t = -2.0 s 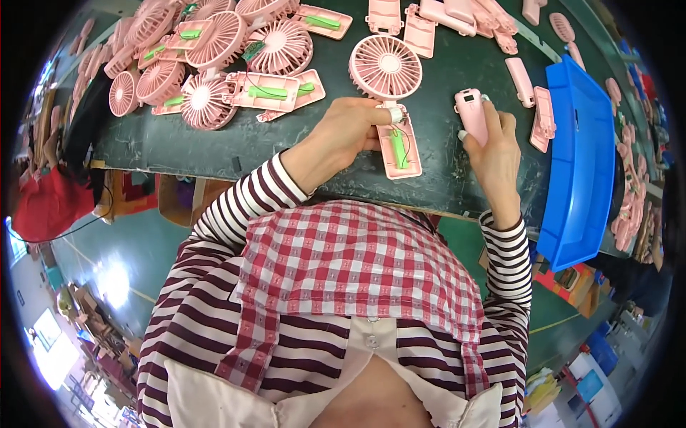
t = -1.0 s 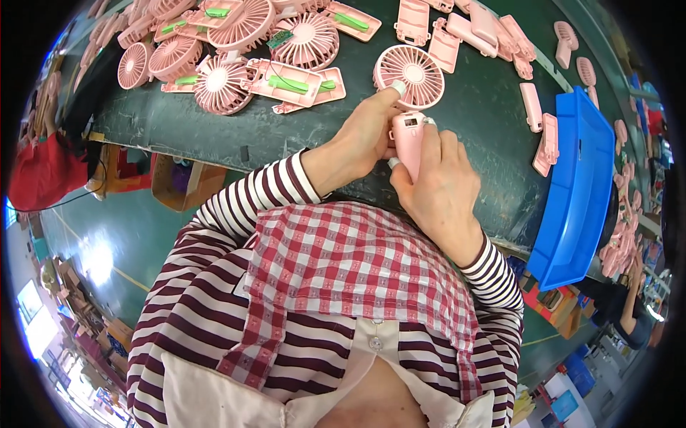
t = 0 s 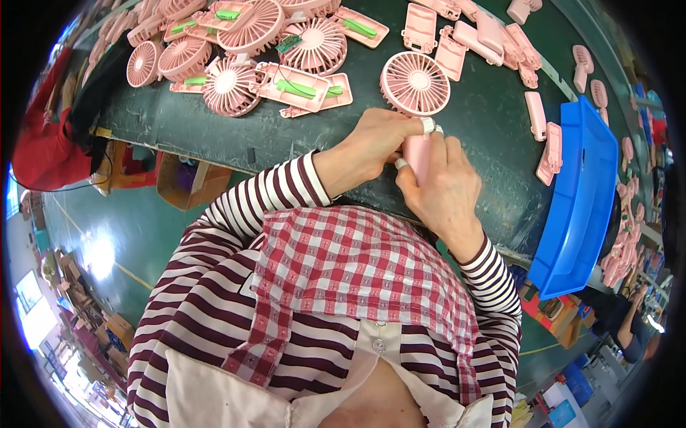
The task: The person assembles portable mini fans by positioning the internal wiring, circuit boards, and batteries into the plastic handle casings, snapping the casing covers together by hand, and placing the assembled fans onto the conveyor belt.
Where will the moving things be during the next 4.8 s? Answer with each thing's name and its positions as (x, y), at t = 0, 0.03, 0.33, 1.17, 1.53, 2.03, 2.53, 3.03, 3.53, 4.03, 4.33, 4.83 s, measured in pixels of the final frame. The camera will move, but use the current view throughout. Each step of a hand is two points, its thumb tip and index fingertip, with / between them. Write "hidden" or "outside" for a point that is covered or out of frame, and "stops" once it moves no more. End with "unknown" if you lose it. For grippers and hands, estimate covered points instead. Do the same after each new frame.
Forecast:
pink mini fan with handle: (415, 85) (415, 84) (411, 57) (425, 61) (435, 66) (433, 63) (436, 51) (460, 52) (449, 54) (436, 66) (442, 61) (459, 62)
pink handle cover: (418, 153) (417, 153) (419, 138) (419, 144) (427, 148) (425, 146) (434, 136) (442, 138) (438, 137) (429, 147) (432, 139) (452, 150)
left hand: (428, 122)/(428, 130) (427, 123)/(426, 130) (420, 101)/(433, 102) (424, 105)/(438, 103) (435, 114)/(446, 112) (435, 111)/(446, 111) (441, 96)/(453, 96) (440, 94)/(457, 97) (443, 100)/(453, 106) (436, 116)/(443, 118) (436, 106)/(445, 104) (450, 119)/(458, 111)
right hand: (411, 165)/(432, 136) (411, 164)/(433, 134) (416, 147)/(429, 133) (412, 147)/(417, 142) (405, 139)/(412, 135) (405, 138)/(413, 133) (417, 130)/(421, 122) (430, 132)/(431, 116) (427, 134)/(424, 116) (414, 133)/(413, 124) (418, 122)/(419, 118) (461, 123)/(430, 123)

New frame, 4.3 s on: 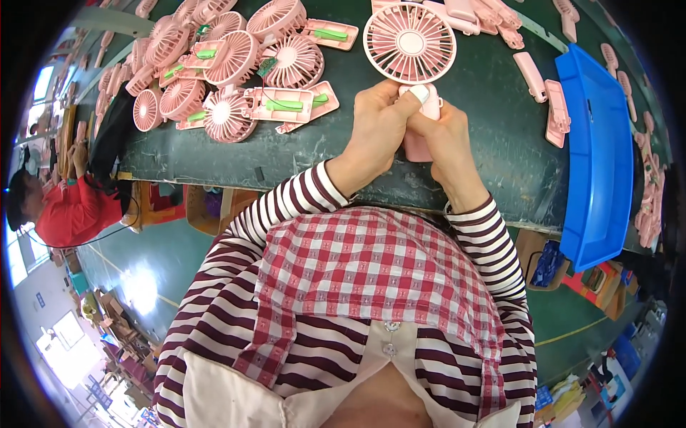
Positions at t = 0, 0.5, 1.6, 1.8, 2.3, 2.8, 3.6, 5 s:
pink mini fan with handle: (409, 45) (424, 40) (434, 132) (437, 140) (445, 149) (425, 88) (425, 138) (399, 83)
pink handle cover: (421, 124) (442, 129) (416, 202) (413, 206) (413, 210) (413, 166) (410, 199) (479, 142)
left hand: (416, 90)/(427, 87) (428, 98)/(439, 90) (412, 202)/(436, 183) (411, 207)/(433, 183) (411, 216)/(435, 184) (418, 170)/(428, 131) (408, 216)/(419, 176) (391, 142)/(408, 129)
right hand: (403, 110)/(404, 106) (444, 100)/(416, 108) (445, 76)/(433, 97) (465, 88)/(445, 103) (486, 107)/(460, 111) (424, 138)/(428, 127) (403, 197)/(414, 173) (423, 143)/(423, 131)

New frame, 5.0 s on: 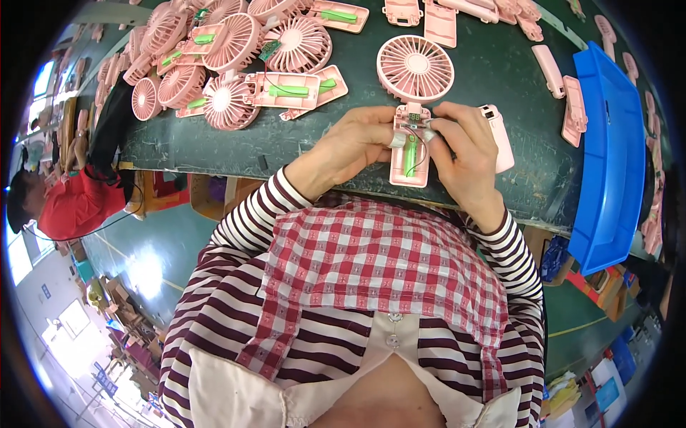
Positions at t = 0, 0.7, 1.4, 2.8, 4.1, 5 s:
pink mini fan with handle: (415, 70) (421, 71) (426, 69) (422, 62) (424, 62) (409, 35)
pink handle cover: (497, 137) (497, 137) (497, 137) (480, 138) (436, 135) (428, 121)
left hand: (404, 132)/(422, 119) (419, 126)/(426, 126) (419, 117)/(425, 118) (422, 96)/(436, 107) (436, 94)/(439, 109) (425, 82)/(435, 89)
right hand: (438, 134)/(438, 122) (437, 132)/(433, 118) (436, 128)/(435, 117) (476, 163)/(499, 126) (428, 145)/(446, 120) (431, 133)/(434, 128)

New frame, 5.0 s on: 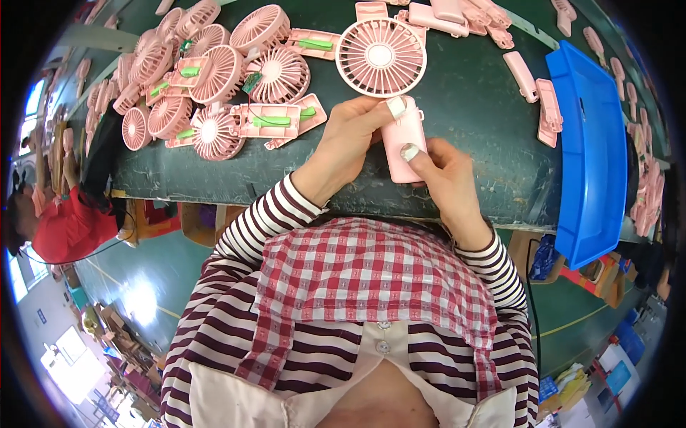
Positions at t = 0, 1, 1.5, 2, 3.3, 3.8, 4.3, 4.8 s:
pink mini fan with handle: (381, 59) (393, 64) (393, 55) outside hidden hidden hidden hidden
pink handle cover: (404, 140) (413, 146) (415, 131) (453, 70) hidden hidden hidden hidden
pink round fan head: (259, 30) (259, 30) (259, 30) (259, 30) (245, 13) (465, 65) (491, 78) (492, 82)
pink handle casing with green battery: (314, 44) (314, 44) (314, 44) (314, 44) hidden (374, 108) (382, 112) (380, 147)
small green circuit board: hidden hidden hidden hidden hidden (425, 110) (423, 112) (422, 126)
left hand: (397, 104)/(408, 109) (409, 113)/(418, 110) (407, 100)/(419, 101) (401, 95)/(412, 95) (424, 131)/(429, 124) (421, 183)/(430, 175) (377, 122)/(383, 92) (388, 106)/(408, 120)
right hand: (407, 152)/(410, 146) (392, 149)/(399, 137) (397, 131)/(400, 124) (447, 75)/(440, 59) (254, 18)/outside (491, 79)/(489, 59) (498, 97)/(506, 72) (519, 114)/(494, 74)

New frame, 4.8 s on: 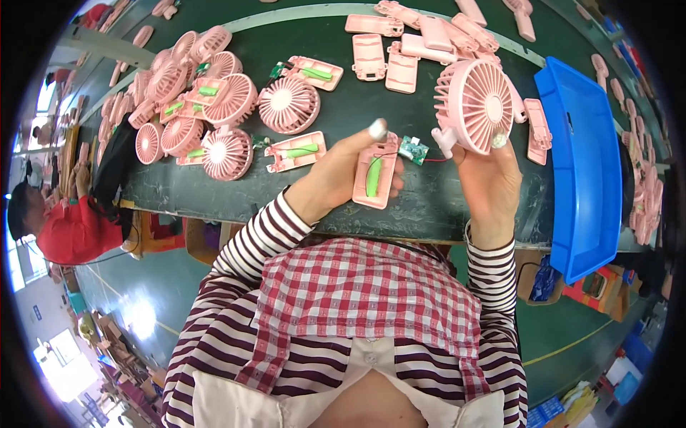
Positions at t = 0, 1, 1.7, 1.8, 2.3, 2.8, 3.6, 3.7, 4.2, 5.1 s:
pink round fan head: (475, 105) (412, 110) (380, 91) (375, 92) (372, 93) (393, 108) (392, 109) (392, 109) (391, 109) (388, 118)
pink handle casing with green battery: (375, 171) (378, 180) (381, 165) (381, 164) (386, 165) (389, 182) (393, 180) (392, 181) (394, 183) (397, 192)
small green circuit board: (413, 150) (406, 168) (405, 148) (401, 144) (403, 145) (392, 171) (402, 143) (402, 143) (398, 146) (398, 165)
left hand: (382, 133)/(402, 146) (404, 149)/(406, 158) (384, 125)/(392, 135) (382, 124)/(391, 131) (383, 125)/(393, 132) (388, 137)/(404, 143) (382, 133)/(406, 139) (381, 134)/(406, 140) (381, 135)/(407, 140) (394, 152)/(404, 162)
right hand: (501, 132)/(479, 98) (433, 119)/(421, 100) (411, 157)/(418, 148) (409, 154)/(414, 146) (410, 156)/(413, 149) (411, 175)/(408, 171) (422, 153)/(418, 144) (423, 152)/(418, 144) (420, 154)/(415, 146) (418, 170)/(407, 157)

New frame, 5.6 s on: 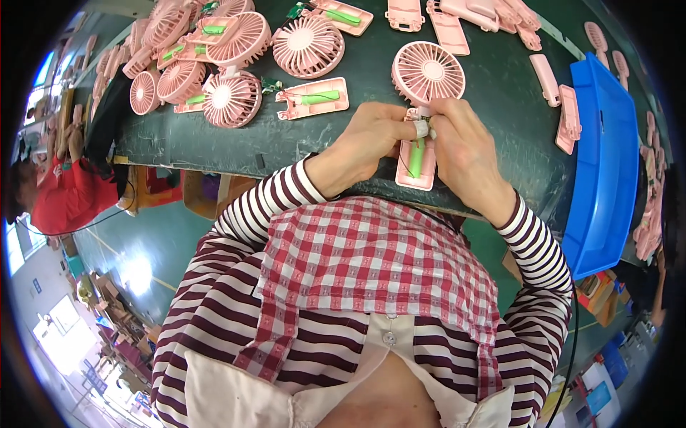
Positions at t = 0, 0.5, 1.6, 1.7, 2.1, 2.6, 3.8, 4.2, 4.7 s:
pink round fan head: (428, 74) (434, 79) (434, 75) (434, 75) (433, 74) (407, 34) (416, 25) (420, 27) (422, 34)
pink handle casing with green battery: (417, 154) (422, 155) (423, 151) (424, 152) (424, 150) (428, 108) (425, 111) (425, 115) (422, 124)
small green circuit board: (422, 123) (427, 125) (425, 123) (425, 125) (427, 123) (424, 89) (423, 84) (425, 89) (423, 97)
left hand: (423, 126)/(429, 131) (428, 131)/(433, 134) (424, 102)/(433, 119) (428, 108)/(433, 120) (431, 119)/(435, 123) (425, 86)/(431, 84) (426, 82)/(434, 79) (426, 86)/(435, 81) (427, 94)/(435, 92)
right hand: (440, 136)/(437, 123) (446, 136)/(443, 127) (450, 133)/(444, 124) (451, 133)/(444, 124) (450, 131)/(444, 122) (434, 123)/(443, 116) (443, 123)/(446, 95) (431, 134)/(445, 105) (431, 149)/(436, 122)

